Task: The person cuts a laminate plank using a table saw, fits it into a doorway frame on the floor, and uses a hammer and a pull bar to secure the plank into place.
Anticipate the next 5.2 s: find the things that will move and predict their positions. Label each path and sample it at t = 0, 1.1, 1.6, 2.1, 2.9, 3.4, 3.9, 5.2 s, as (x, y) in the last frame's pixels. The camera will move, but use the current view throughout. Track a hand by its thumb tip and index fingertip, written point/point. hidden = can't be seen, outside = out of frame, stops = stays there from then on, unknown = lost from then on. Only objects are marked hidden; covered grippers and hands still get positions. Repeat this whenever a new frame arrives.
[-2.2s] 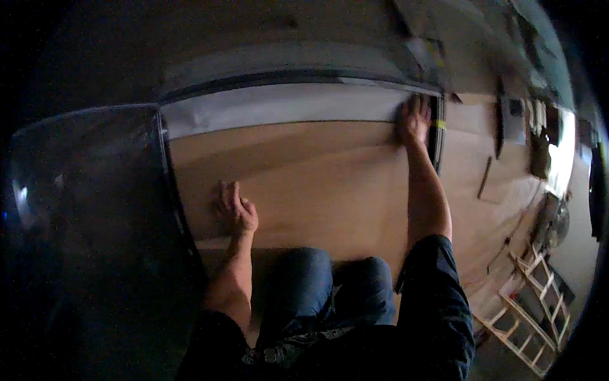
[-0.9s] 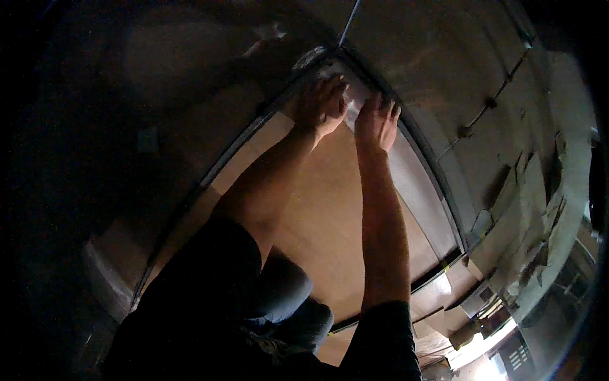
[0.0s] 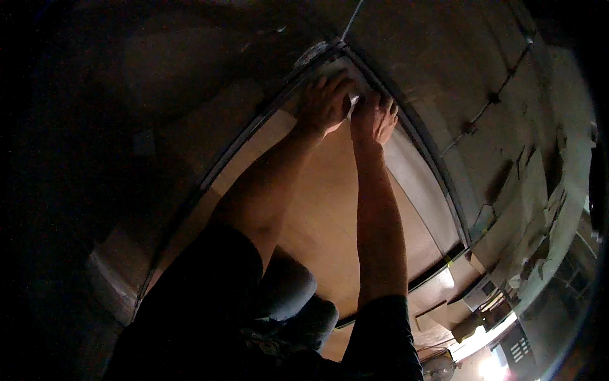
thin white foam offcut strip: hidden hidden hidden hidden (465, 246) (472, 259) (475, 287) hidden
left hand: (347, 99)/(352, 85) (337, 94)/(335, 74) (345, 92)/(347, 77) (336, 92)/(332, 72) (334, 71)/(331, 58) (416, 218)/(425, 210) (415, 214)/(426, 208) (455, 239)/(455, 236)
right hand: (365, 103)/(376, 93) (343, 74)/(343, 65) (389, 139)/(390, 131) (437, 216)/(438, 213) (361, 373)/(364, 375) (466, 252)/(476, 252) (469, 303)/(476, 305) (387, 265)/(402, 258)

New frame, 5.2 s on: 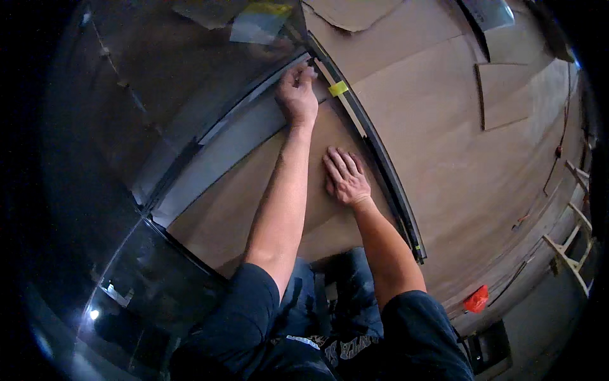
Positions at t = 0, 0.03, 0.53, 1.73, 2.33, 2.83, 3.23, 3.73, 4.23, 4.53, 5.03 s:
left hand: (308, 69)/(307, 67) (309, 70)/(308, 67) (322, 136)/(319, 113) (212, 220)/(198, 216) (225, 211)/(207, 206) (250, 219)/(233, 211) (285, 253)/(276, 245) (265, 263)/(261, 253) (271, 278)/(269, 268) (264, 273)/(258, 263) (281, 259)/(275, 248)
right hand: (330, 180)/(325, 158) (329, 181)/(325, 158) (330, 183)/(326, 156) (335, 171)/(332, 149) (340, 95)/(353, 90) (415, 286)/(419, 288) (413, 288)/(415, 288) (391, 286)/(395, 280) (382, 277)/(384, 270) (393, 264)/(395, 258) (416, 272)/(416, 268)

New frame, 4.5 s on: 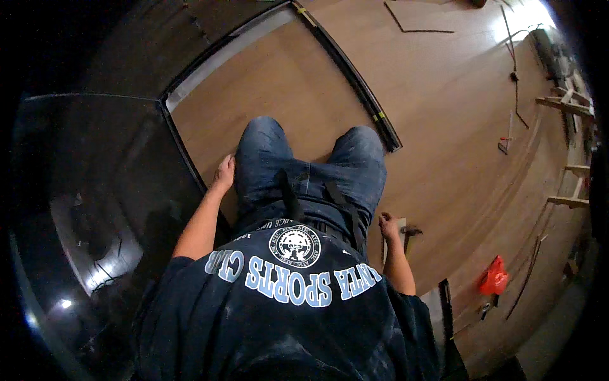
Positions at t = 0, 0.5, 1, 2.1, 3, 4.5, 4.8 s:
black metal track with yellow tape: (354, 76) (354, 76) (354, 76) (354, 76) (341, 62) stops
left hand: (229, 156)/(228, 152) (248, 135)/(246, 130) (271, 70)/(262, 62) stops
right hand: (378, 214)/(380, 211) (399, 191)/(399, 190) (332, 90)/(333, 86) (316, 61)/(327, 53) (353, 88)/(356, 80) (351, 85)/(359, 74) (348, 81)/(358, 74)

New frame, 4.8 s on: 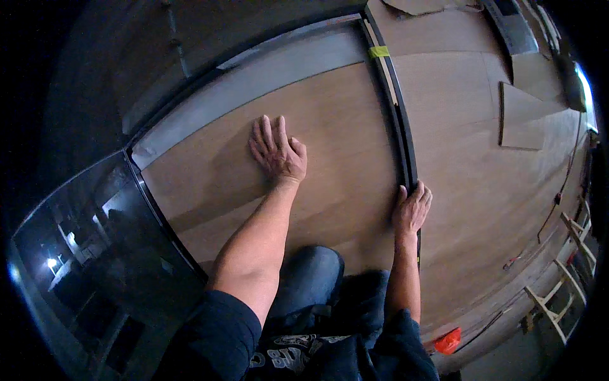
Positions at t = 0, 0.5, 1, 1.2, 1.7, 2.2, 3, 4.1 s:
black metal track with yellow tape: (403, 141) (402, 138) (403, 167) (396, 159) (380, 138) (394, 141) (400, 142) (415, 141)
left hand: (293, 139)/(280, 117) (291, 139)/(280, 116) (288, 133)/(278, 113) (282, 130)/(272, 111) (273, 121)/(263, 103) (291, 134)/(280, 114) (292, 138)/(280, 116) (301, 137)/(289, 115)
right hand: (403, 187)/(420, 180) (401, 190)/(421, 182) (410, 265)/(427, 259) (407, 275)/(422, 269) (406, 268)/(420, 263) (413, 274)/(420, 267) (417, 273)/(431, 266) (414, 221)/(420, 220)

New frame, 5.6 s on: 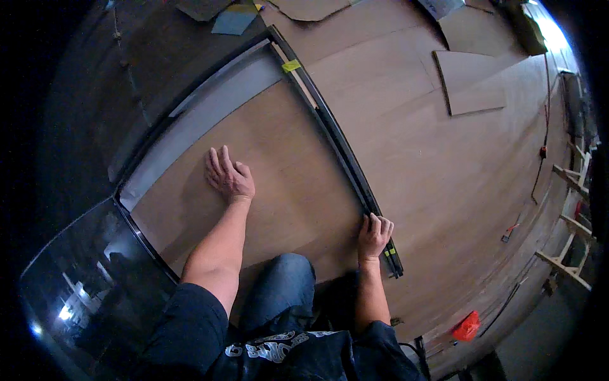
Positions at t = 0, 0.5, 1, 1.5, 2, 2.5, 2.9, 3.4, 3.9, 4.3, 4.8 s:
black metal track with yellow tape: (343, 148) (342, 150) (357, 178) stops
left hand: (236, 163)/(224, 146) (236, 164)/(223, 146) (238, 159)/(225, 143) (238, 155)/(226, 140) (237, 153)/(224, 138) (238, 152)/(226, 137) (237, 152)/(225, 137) (227, 151)/(216, 137) (227, 152)/(215, 138) (229, 154)/(218, 141) (232, 155)/(221, 142)
right hand: (368, 216)/(372, 214) (374, 234)/(386, 217) (332, 227)/(344, 211) (316, 223)/(323, 202) (313, 224)/(318, 203) (313, 224)/(319, 201) (311, 225)/(317, 202) (305, 224)/(309, 201) (305, 223)/(309, 201) (306, 225)/(312, 203) (308, 226)/(314, 204)

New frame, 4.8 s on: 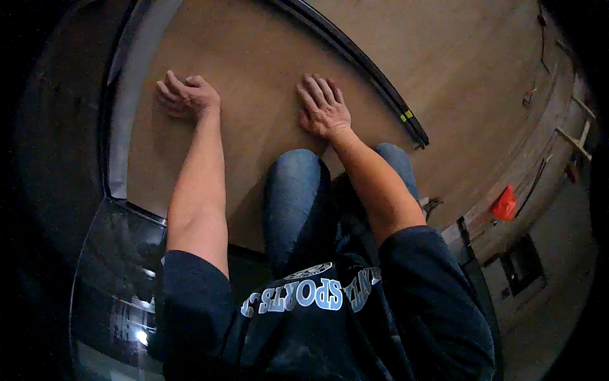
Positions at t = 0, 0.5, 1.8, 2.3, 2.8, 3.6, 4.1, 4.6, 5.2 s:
left hand: (188, 78)/(170, 72) (190, 74)/(169, 72) (172, 78)/(157, 71) (170, 80)/(158, 73) (180, 82)/(165, 74) (188, 81)/(171, 74) (184, 82)/(169, 75) (198, 88)/(194, 77) (244, 190)/(243, 179)
right hand: (302, 115)/(298, 86) (304, 111)/(299, 86) (290, 108)/(284, 82) (288, 112)/(283, 86) (296, 115)/(292, 86) (304, 111)/(298, 86) (312, 115)/(301, 92) (422, 235)/(423, 229) (382, 201)/(387, 197)

